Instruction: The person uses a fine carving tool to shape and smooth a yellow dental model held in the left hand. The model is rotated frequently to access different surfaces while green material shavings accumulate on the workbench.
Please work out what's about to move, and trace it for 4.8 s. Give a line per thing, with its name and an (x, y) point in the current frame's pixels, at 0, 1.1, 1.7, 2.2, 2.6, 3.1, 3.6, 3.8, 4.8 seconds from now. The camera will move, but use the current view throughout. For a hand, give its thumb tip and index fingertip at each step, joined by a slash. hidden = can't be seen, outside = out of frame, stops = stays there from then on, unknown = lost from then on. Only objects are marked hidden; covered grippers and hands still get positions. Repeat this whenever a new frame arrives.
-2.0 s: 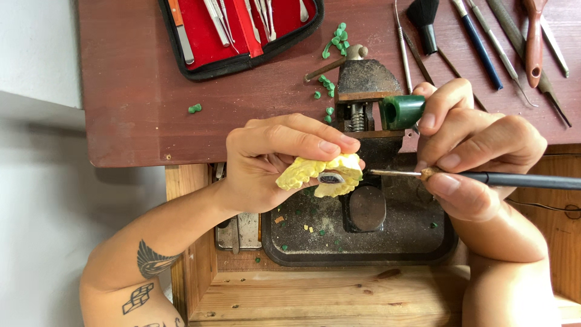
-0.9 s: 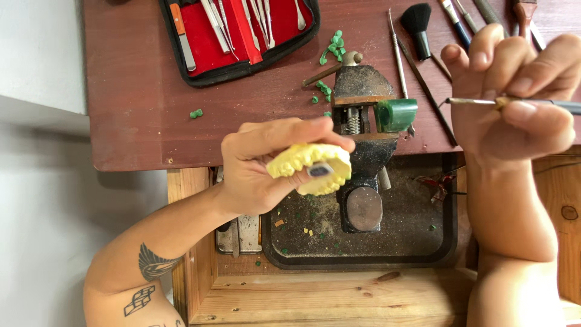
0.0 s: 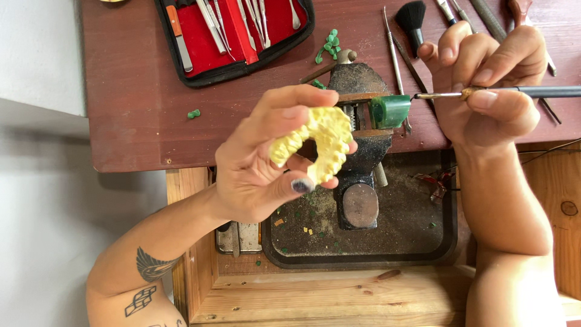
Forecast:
yellow dental arch model: (325, 132) (335, 158) (338, 170) stops
dark-handled wax carving pen: (504, 93) (506, 91) (506, 92) (507, 91) (508, 90) (509, 91) (509, 91) (509, 91) (472, 186)
left hand: (305, 178)/(302, 117) (323, 197)/(294, 125) (331, 228)/(314, 151) (332, 232)/(317, 148) (335, 230)/(320, 149) (333, 230)/(320, 149) (333, 229)/(321, 146) (333, 229)/(319, 145) (319, 215)/(317, 144)
right hand: (475, 101)/(489, 78) (470, 98)/(488, 79) (471, 97)/(487, 79) (469, 96)/(488, 77) (471, 96)/(489, 76) (471, 96)/(489, 76) (471, 95)/(489, 76) (472, 96)/(489, 77) (435, 195)/(446, 178)

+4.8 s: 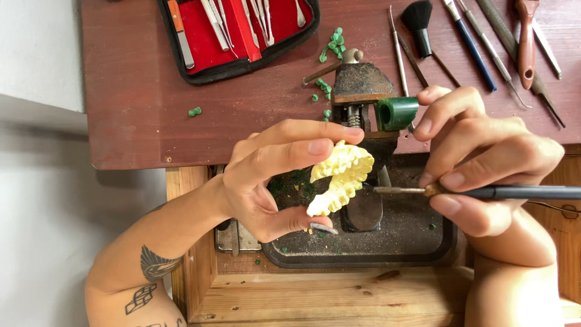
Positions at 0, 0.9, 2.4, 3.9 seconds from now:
left hand: (324, 220)/(325, 148) (317, 209)/(331, 162) (322, 212)/(332, 165) (321, 214)/(332, 167)
right hand: (442, 201)/(454, 183) (426, 198)/(446, 186) (428, 195)/(448, 184) (428, 193)/(446, 184)

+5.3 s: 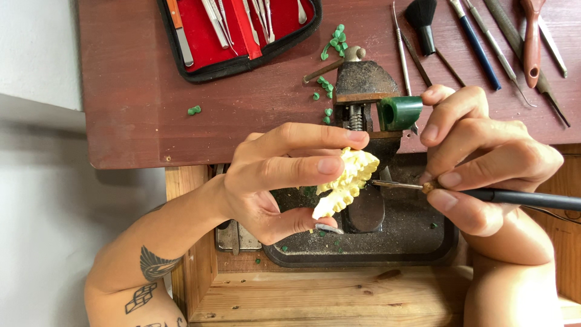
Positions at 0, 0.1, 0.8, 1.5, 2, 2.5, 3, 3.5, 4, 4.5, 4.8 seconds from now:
yellow dental arch model: (350, 177) (350, 177) (336, 180) (334, 181) (330, 192) (328, 192) (339, 188) stops
dark-handled wax carving pen: (481, 194) (481, 195) (529, 90) (538, 84) (532, 90) stops
left hand: (330, 221)/(334, 168) (330, 221)/(334, 168) (332, 202)/(319, 179) (309, 173)/(318, 152) (327, 186)/(332, 177) (317, 194)/(323, 171) (336, 198)/(330, 176) (334, 196)/(328, 172) (332, 196)/(328, 172) (338, 197)/(327, 172) (340, 197)/(327, 172)
right hand: (437, 196)/(454, 186) (436, 196)/(451, 185) (528, 101)/(533, 77) (528, 97)/(546, 75) (500, 99)/(514, 79) (496, 97)/(513, 75) (497, 91)/(513, 74) stops

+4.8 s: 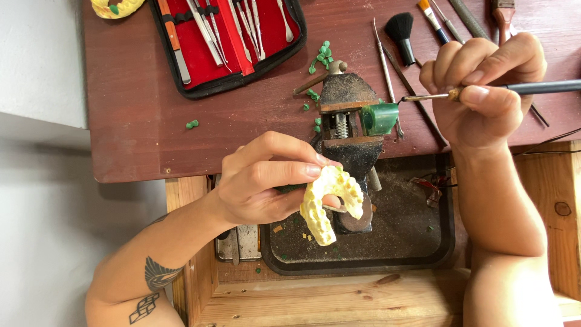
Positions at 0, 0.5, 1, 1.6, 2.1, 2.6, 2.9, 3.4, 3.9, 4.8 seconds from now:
dark-handled wax carving pen: (498, 91) (499, 91) (499, 90) (499, 91) (498, 91) (499, 91) (499, 91) (499, 90) (485, 168) (456, 185)
right hand: (468, 92)/(481, 79) (467, 92)/(481, 78) (465, 91)/(481, 78) (466, 91)/(482, 78) (465, 90)/(479, 78) (465, 91)/(480, 78) (465, 90)/(480, 79) (466, 90)/(482, 78) (464, 189)/(480, 159) (423, 184)/(436, 175)

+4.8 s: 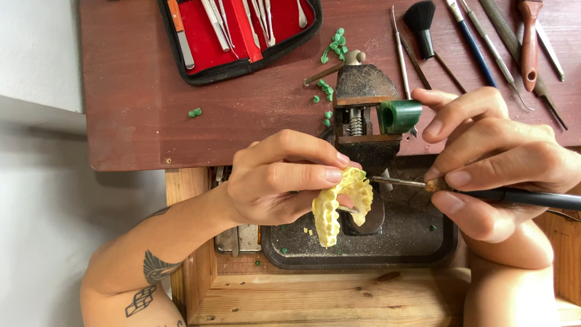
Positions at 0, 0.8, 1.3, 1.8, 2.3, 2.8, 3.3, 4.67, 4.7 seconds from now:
left hand: (334, 198)/(335, 179) (343, 203)/(333, 183) (343, 203)/(332, 183) (339, 202)/(331, 182) (336, 198)/(334, 181) (345, 194)/(336, 176) (339, 197)/(336, 168) (330, 195)/(338, 163) (328, 195)/(339, 163)
right hand: (444, 189)/(460, 181) (433, 190)/(452, 181) (430, 190)/(452, 179) (429, 187)/(452, 175) (433, 185)/(457, 175) stops

